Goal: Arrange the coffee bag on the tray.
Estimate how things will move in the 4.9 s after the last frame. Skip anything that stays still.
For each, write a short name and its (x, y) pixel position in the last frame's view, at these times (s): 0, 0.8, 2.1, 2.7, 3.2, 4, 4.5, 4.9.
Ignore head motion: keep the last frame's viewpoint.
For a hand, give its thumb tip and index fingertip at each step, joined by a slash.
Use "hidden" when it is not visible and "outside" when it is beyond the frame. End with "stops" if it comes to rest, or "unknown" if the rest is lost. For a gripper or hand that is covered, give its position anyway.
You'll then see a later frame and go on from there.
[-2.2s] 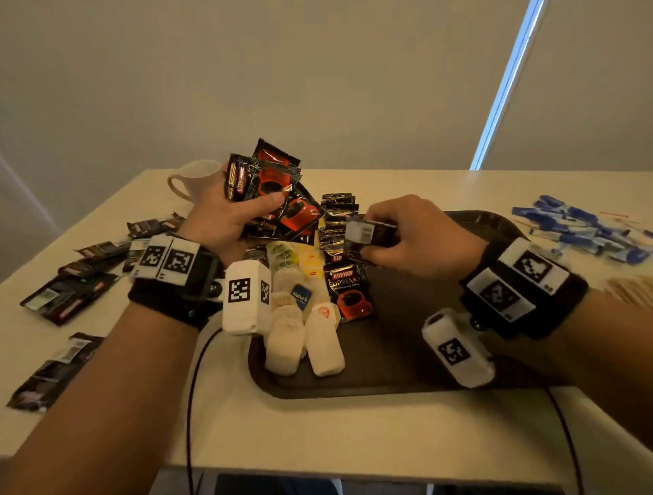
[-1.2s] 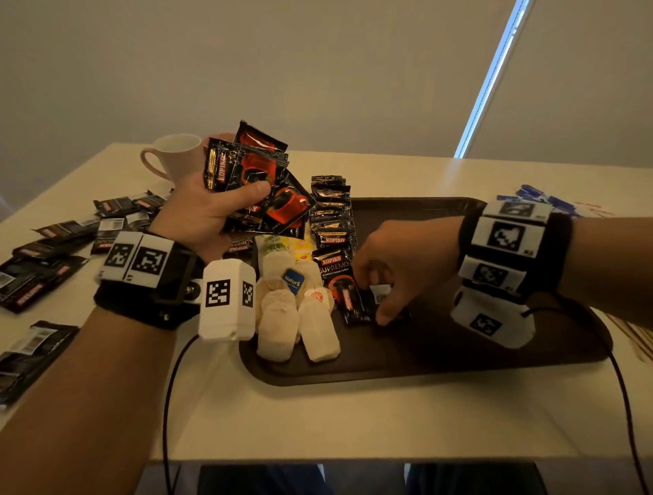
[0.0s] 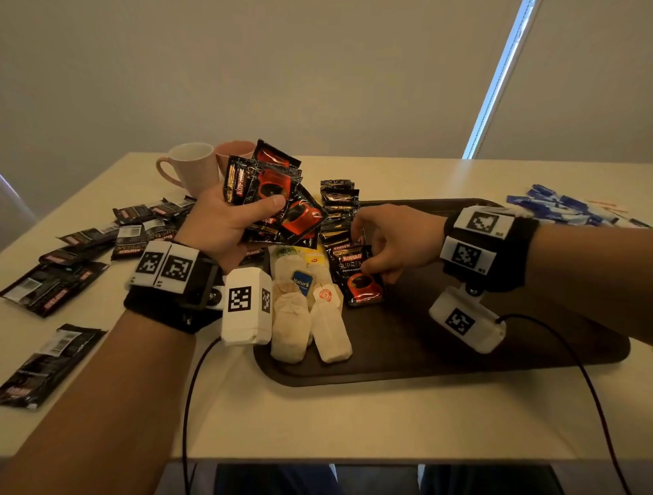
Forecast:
bunch of black and red coffee sachets: (268, 192) (290, 203) (273, 195) (270, 193) (270, 195) (283, 191) (273, 191) (272, 191)
black and red coffee sachet: (359, 278) (360, 269) (364, 280) (359, 292) (359, 292) (359, 292) (359, 292) hidden
black and red coffee sachet: (301, 217) (319, 233) (305, 221) (301, 220) (301, 221) (333, 222) (371, 276) (371, 303)
left hand: (287, 197)/(279, 180) (300, 214)/(301, 196) (295, 203)/(283, 185) (280, 204)/(276, 183) (287, 203)/(278, 185) (291, 206)/(290, 185) (279, 203)/(274, 181) (278, 202)/(276, 182)
right hand: (360, 268)/(353, 241) (351, 257)/(354, 231) (363, 271)/(362, 239) (371, 226)/(372, 225) (363, 217)/(359, 210) (327, 214)/(338, 209) (379, 262)/(381, 266) (375, 295)/(381, 287)

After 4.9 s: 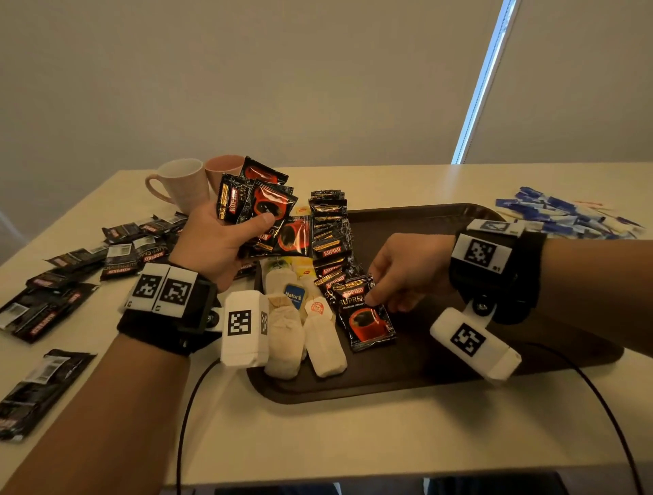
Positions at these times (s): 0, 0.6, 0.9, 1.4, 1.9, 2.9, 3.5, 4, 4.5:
bunch of black and red coffee sachets: (261, 205) (259, 205) (262, 206) (287, 216) (275, 195) (271, 194) (270, 193) (272, 193) (275, 196)
black and red coffee sachet: (364, 313) (349, 297) (351, 299) (353, 302) (353, 302) (353, 302) hidden hidden hidden
black and red coffee sachet: (271, 204) (270, 203) (272, 203) (310, 222) (317, 220) (334, 248) (364, 299) (357, 284) (350, 298)
left hand: (267, 216)/(265, 195) (267, 215)/(264, 193) (268, 216)/(266, 195) (300, 235)/(300, 211) (282, 228)/(283, 200) (264, 206)/(273, 191) (261, 203)/(268, 187) (263, 205)/(270, 190) (267, 206)/(275, 193)
right hand: (369, 305)/(374, 296) (356, 289)/(368, 284) (363, 282)/(370, 282) (315, 233)/(318, 226) (330, 226)/(337, 214) (349, 247)/(343, 240) (379, 305)/(386, 304) (368, 293)/(380, 292) (357, 294)/(376, 298)

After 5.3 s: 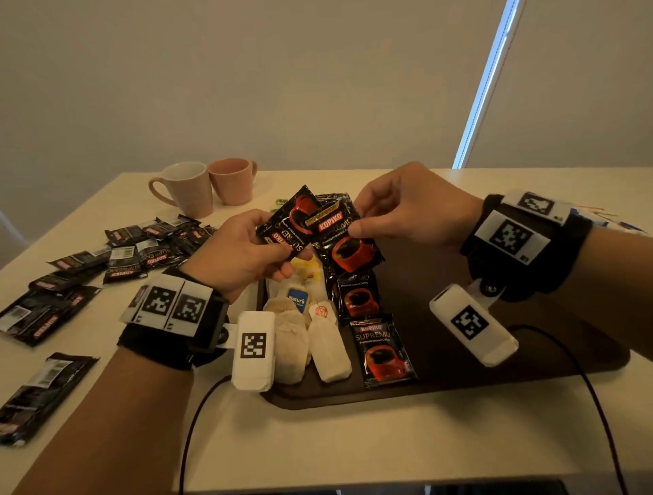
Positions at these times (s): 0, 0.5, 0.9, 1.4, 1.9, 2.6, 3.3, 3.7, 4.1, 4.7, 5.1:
bunch of black and red coffee sachets: (296, 219) (327, 242) (385, 325) (372, 313) (379, 314) (371, 313) (371, 310) (369, 289) (360, 301) (360, 301) hidden
black and red coffee sachet: (345, 241) (343, 263) (388, 337) (376, 326) (381, 324) (377, 325) (384, 349) (381, 334) (385, 349) (373, 380) (373, 380)
left hand: (291, 250)/(293, 227) (311, 243)/(320, 226) (297, 227)/(311, 219) (294, 225)/(310, 219) (295, 228)/(310, 220) (295, 227)/(308, 219) (293, 228)/(306, 219) (293, 228)/(306, 220) (292, 228)/(303, 219) (277, 226)/(289, 220) (211, 257)/(208, 250)
right hand: (346, 229)/(353, 222) (340, 250)/(330, 221) (396, 326)/(384, 312) (383, 321)/(374, 304) (388, 318)/(377, 305) (381, 320)/(367, 295) (376, 304)/(378, 305) (371, 295)/(370, 284) (384, 313)/(388, 301) (378, 288)/(395, 294) (263, 315)/(281, 325)

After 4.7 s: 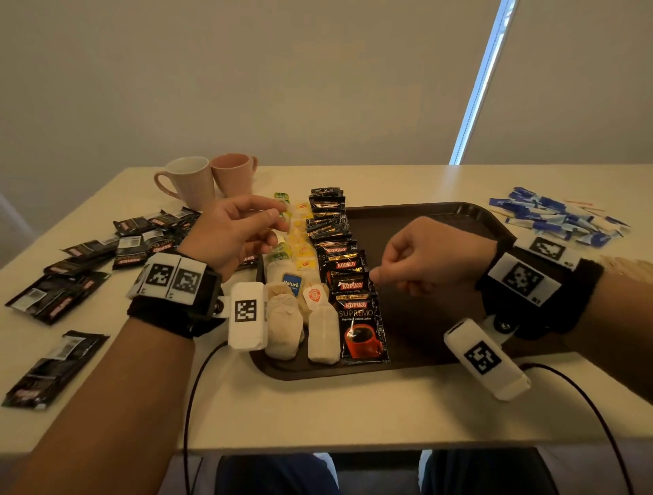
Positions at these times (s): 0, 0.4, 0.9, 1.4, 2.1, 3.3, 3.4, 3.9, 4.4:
stack of black and red coffee sachets: hidden (173, 301) (173, 301) (173, 301) (193, 288) (105, 493) outside (157, 430) (140, 436)
black and red coffee sachet: (56, 368) (56, 368) (56, 368) (56, 368) (56, 368) (87, 333) (92, 329) (164, 324) (243, 317)
left hand: (275, 216)/(286, 211) (214, 244)/(211, 238) (171, 344)/(201, 260) (179, 324)/(211, 258) (208, 285)/(211, 260) (86, 383)/(62, 336) (78, 374)/(75, 337) (139, 327)/(168, 300) (236, 307)/(216, 290)
right hand: (368, 273)/(384, 279) (261, 294)/(277, 305) (272, 299)/(281, 313) (276, 313)/(283, 325) (276, 319)/(278, 331) (207, 354)/(204, 356) (214, 356)/(210, 356) (245, 324)/(241, 325) (242, 304)/(228, 312)

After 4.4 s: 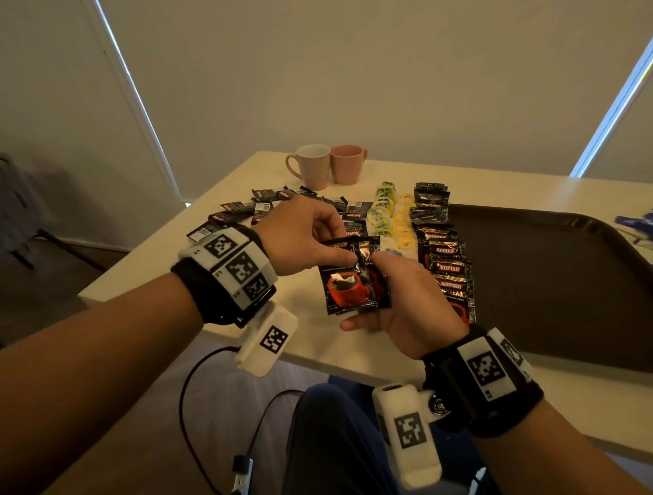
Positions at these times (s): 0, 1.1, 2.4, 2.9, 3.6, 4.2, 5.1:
stack of black and red coffee sachets: (365, 274) (372, 252) (387, 248) (464, 224) (597, 227) (558, 226) (556, 217)
black and red coffee sachet: (347, 278) (359, 275) (371, 263) hidden hidden hidden hidden
small bunch of black coffee sachets: (207, 231) (232, 224) (223, 178) (369, 228) (440, 235) (425, 232) (428, 240)
left hand: (358, 258)/(344, 244) (240, 236)/(241, 211) (210, 155)/(224, 160) (376, 210)/(378, 213) (445, 218)/(449, 227) (441, 211)/(442, 220) (444, 214)/(439, 220)
right hand: (363, 257)/(353, 260) (365, 277)/(358, 266) (374, 260)/(369, 251) (438, 230)/(433, 214) (488, 204)/(471, 214) (473, 219)/(467, 213) (478, 227)/(467, 201)

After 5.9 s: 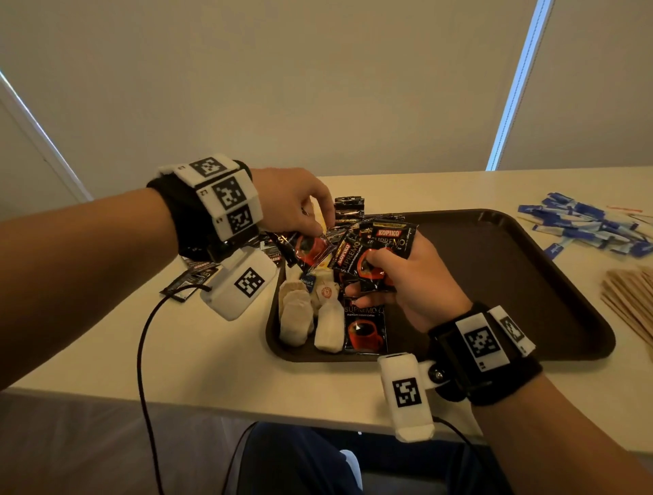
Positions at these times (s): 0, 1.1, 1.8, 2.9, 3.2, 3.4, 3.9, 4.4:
stack of black and red coffee sachets: (375, 253) (371, 247) (354, 229) (334, 236) (332, 235) (333, 237) (331, 236) (329, 232)
small bunch of black coffee sachets: (311, 248) (343, 240) (338, 206) hidden hidden hidden hidden hidden
left hand: (328, 232)/(334, 226) (371, 191)/(368, 189) (357, 215)/(365, 206) (346, 217)/(348, 218) (343, 213)/(340, 213) (342, 216)/(339, 213) (342, 211)/(337, 209) (339, 205)/(333, 200)
right hand: (365, 251)/(365, 234) (360, 241)/(352, 229) (354, 223)/(345, 211) (350, 268)/(365, 211) (361, 259)/(371, 237) (374, 245)/(374, 233) (355, 257)/(364, 246) (363, 253)/(365, 261)

